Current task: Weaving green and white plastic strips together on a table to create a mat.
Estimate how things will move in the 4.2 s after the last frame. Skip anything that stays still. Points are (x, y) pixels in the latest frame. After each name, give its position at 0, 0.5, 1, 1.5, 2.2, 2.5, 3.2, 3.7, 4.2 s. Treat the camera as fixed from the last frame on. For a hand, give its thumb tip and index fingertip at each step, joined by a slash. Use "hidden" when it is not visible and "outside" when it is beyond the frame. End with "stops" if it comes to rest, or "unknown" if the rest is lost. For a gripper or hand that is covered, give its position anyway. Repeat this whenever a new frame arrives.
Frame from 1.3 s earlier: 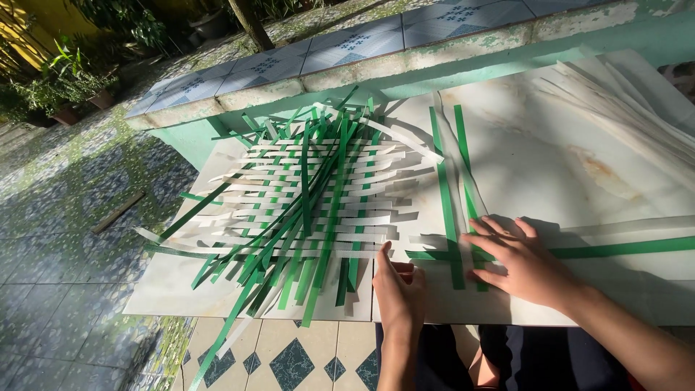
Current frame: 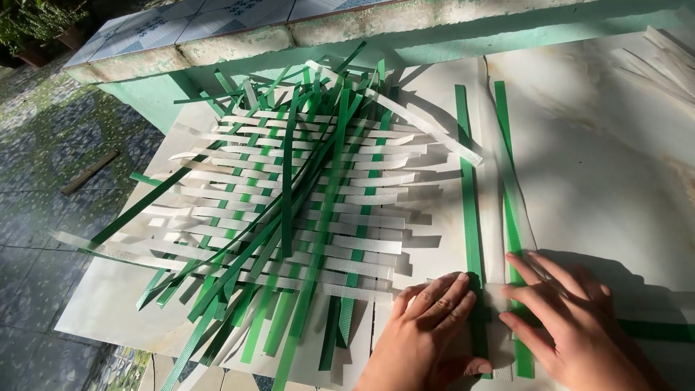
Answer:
translucent white plastic strip: (518, 215) (519, 221) (523, 221) (522, 223) (523, 226) stops
left hand: (492, 368)/(473, 293) (489, 365)/(478, 285) (482, 361)/(480, 292) (486, 360)/(476, 287) (477, 350)/(458, 285) (460, 343)/(450, 278) (473, 374)/(468, 277) (464, 352)/(467, 281) (479, 382)/(470, 285)
right hand: (508, 319)/(504, 302) (516, 307)/(504, 290) (557, 302)/(544, 283) (537, 334)/(530, 292) (551, 327)/(535, 283) (593, 312)/(580, 294) (599, 375)/(587, 268) (570, 363)/(566, 270) (560, 377)/(551, 273)

